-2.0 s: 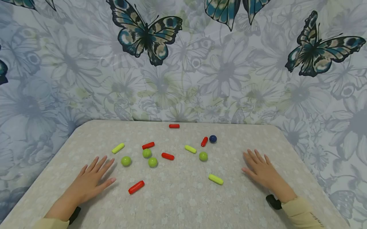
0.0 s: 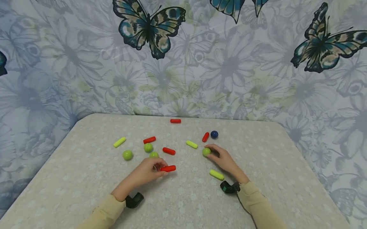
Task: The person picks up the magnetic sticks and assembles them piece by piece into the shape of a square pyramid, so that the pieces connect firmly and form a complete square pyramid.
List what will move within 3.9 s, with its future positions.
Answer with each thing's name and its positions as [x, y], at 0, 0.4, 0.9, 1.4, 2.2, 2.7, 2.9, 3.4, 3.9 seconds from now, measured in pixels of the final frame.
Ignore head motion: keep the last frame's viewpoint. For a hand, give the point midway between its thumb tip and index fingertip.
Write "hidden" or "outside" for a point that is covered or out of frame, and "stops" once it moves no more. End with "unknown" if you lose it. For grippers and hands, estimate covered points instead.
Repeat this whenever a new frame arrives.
red magnetic stick: [168, 169] [174, 169] [175, 169] [176, 169] stops
green magnetic ball: [206, 152] [207, 152] [193, 168] [189, 168] stops
green magnetic ball: [154, 156] [154, 156] [154, 156] [154, 156] [154, 156] [154, 156] [155, 155] [153, 164] [165, 167]
left hand: [162, 172] [169, 171] [170, 171] [171, 170] [170, 161] [160, 147] [156, 155] [153, 165] [164, 167]
right hand: [201, 151] [201, 151] [188, 168] [183, 167] stops

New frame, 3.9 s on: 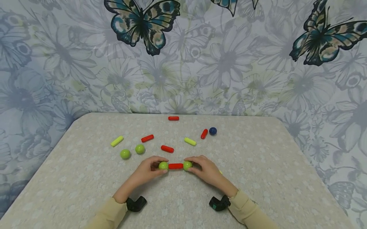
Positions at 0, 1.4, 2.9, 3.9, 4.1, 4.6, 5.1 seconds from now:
red magnetic stick: [176, 166] [180, 173] stops
red magnetic stick: [167, 149] [167, 149] [167, 149] [167, 149] [167, 150] [175, 152] [171, 158]
green magnetic ball: [188, 165] [180, 188] stops
green magnetic ball: [163, 166] [180, 163] stops
green magnetic ball: [140, 149] [140, 149] [167, 163] [164, 162] [164, 162] [164, 162] [160, 159]
left hand: [162, 166] [171, 157] [165, 162] [161, 149] [162, 150] [169, 154] [166, 160]
right hand: [181, 165] [174, 187] stops

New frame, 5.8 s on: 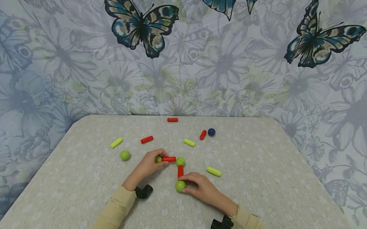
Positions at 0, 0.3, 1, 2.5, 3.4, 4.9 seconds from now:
red magnetic stick: [181, 172] [181, 172] [182, 174] [185, 171] [184, 170] [170, 180]
red magnetic stick: [169, 159] [170, 161] [170, 162] [170, 160] [172, 158] [182, 168]
red magnetic stick: [147, 139] [147, 139] [147, 139] [147, 139] [147, 139] [168, 156]
green magnetic ball: [181, 186] [181, 186] [183, 186] [187, 182] [184, 182] [157, 181]
green magnetic ball: [181, 162] [181, 162] [180, 161] [181, 159] [184, 157] [183, 181]
green magnetic ball: [159, 159] [159, 160] [159, 161] [159, 161] [161, 157] [181, 158]
left hand: [164, 161] [164, 162] [164, 163] [155, 155] [142, 140] [164, 157]
right hand: [175, 185] [175, 185] [168, 162] [170, 159] [173, 158] [176, 180]

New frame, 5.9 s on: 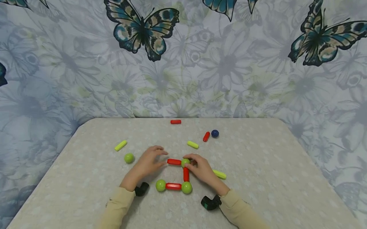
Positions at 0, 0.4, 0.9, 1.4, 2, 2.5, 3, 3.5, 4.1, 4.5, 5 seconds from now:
green magnetic ball: [130, 158] [130, 158] [152, 160] [163, 162] stops
yellow-green magnetic stick: [121, 146] [121, 146] [121, 146] [121, 146] [121, 146] [121, 146] [132, 150] [159, 171] [161, 172] stops
left hand: [162, 159] [128, 157] [149, 160] [160, 161] [159, 162] [119, 143] [128, 152] [154, 170] [157, 170] [157, 169] [156, 166]

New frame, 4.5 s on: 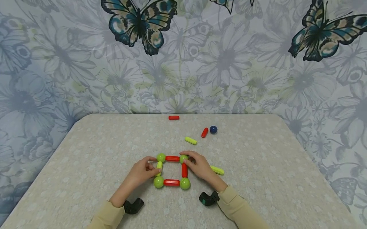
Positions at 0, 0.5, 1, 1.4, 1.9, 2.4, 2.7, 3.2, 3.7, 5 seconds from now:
red magnetic stick: [171, 183] [171, 183] [171, 183] [171, 183] [172, 182] [175, 180] [180, 178] [181, 178] hidden [182, 178]
red magnetic stick: [185, 170] [185, 170] [185, 170] [185, 170] [185, 170] [186, 167] [190, 165] stops
green magnetic ball: [158, 182] [158, 182] [158, 182] [158, 182] [159, 181] [161, 179] [167, 180] [168, 181] stops
green magnetic ball: [185, 183] [185, 183] [185, 183] [185, 183] [185, 182] [187, 180] [193, 177] [193, 176] hidden [194, 174]
yellow-green magnetic stick: [159, 169] [159, 169] [161, 169] [160, 169] [160, 168] [162, 167] [167, 168] stops
yellow-green magnetic stick: [217, 170] [217, 170] [217, 170] [217, 170] [217, 170] [216, 170] [216, 170] [197, 165] [171, 172] [171, 174]
left hand: [154, 166] [154, 162] [156, 161] [156, 167] [155, 169] [158, 168] [164, 173] [165, 179] [165, 176] [162, 158]
right hand: [177, 157] [177, 157] [177, 157] [177, 157] [177, 156] [195, 157] [207, 172] [191, 163] [166, 170] [188, 173]

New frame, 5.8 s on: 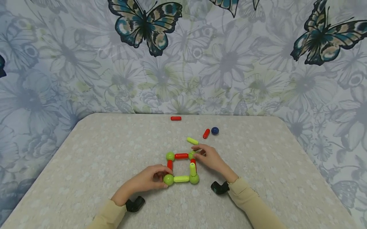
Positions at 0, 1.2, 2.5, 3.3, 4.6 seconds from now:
red magnetic stick: [193, 165] [193, 164] [193, 164] [194, 164] [180, 153]
red magnetic stick: [182, 156] [181, 156] [181, 156] [182, 155] [168, 163]
red magnetic stick: [170, 167] [169, 165] [169, 165] [170, 167] [180, 174]
green magnetic ball: [194, 179] [195, 178] [195, 178] [194, 178] [191, 153]
green magnetic ball: [193, 155] [193, 155] [193, 155] [193, 155] [169, 152]
green magnetic ball: [170, 156] [170, 156] [170, 156] [171, 156] [167, 175]
green magnetic ball: [169, 180] [168, 180] [168, 180] [169, 180] [192, 175]
yellow-green magnetic stick: [181, 179] [182, 179] hidden [182, 178] [191, 162]
yellow-green magnetic stick: [193, 169] [193, 169] [193, 169] [193, 169] [188, 148]
yellow-green magnetic stick: [193, 141] [198, 141] [166, 173] [167, 173] [192, 170]
left hand: [167, 179] [166, 175] [165, 176] [166, 155] [164, 174]
right hand: [189, 150] [194, 137] [161, 169] [188, 172] [195, 139]

